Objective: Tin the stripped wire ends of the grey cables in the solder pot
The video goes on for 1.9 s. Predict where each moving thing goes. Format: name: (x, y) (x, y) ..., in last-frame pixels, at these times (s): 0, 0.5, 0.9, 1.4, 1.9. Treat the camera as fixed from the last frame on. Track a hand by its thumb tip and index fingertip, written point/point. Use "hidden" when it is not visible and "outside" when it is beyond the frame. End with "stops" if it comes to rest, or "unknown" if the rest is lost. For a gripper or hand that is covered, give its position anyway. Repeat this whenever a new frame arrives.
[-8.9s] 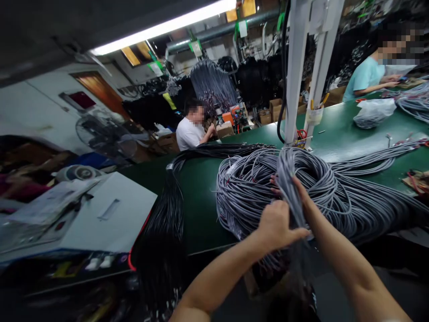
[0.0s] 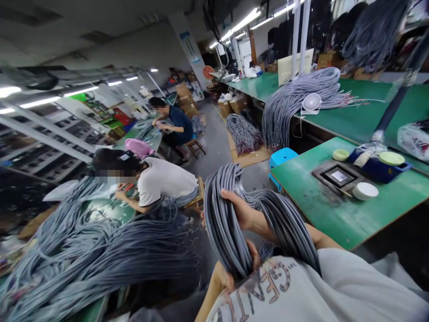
bundle of grey cables: (228, 210) (209, 124) (211, 94) (249, 65) (299, 61)
left hand: (237, 280)/(256, 253) (199, 140)/(208, 131) (201, 101)/(212, 98) (241, 62)/(249, 64) (303, 34)/(311, 37)
right hand: (223, 192)/(207, 210) (224, 135)/(220, 142) (230, 120)/(230, 126) (253, 109)/(250, 114) (272, 98)/(268, 103)

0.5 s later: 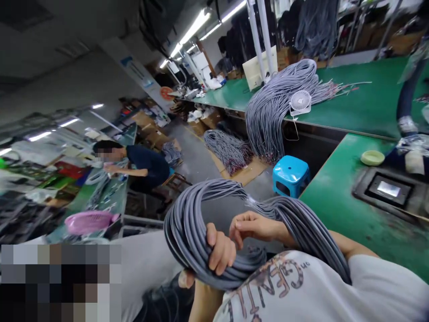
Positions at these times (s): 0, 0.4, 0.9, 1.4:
bundle of grey cables: (198, 219) (182, 138) (231, 74) (298, 54)
left hand: (187, 290)/(203, 247) (164, 157)/(185, 146) (216, 72)/(232, 72) (297, 14)/(312, 15)
right hand: (237, 226)/(233, 239) (227, 170)/(231, 180) (255, 139)/(253, 146) (276, 114)/(271, 121)

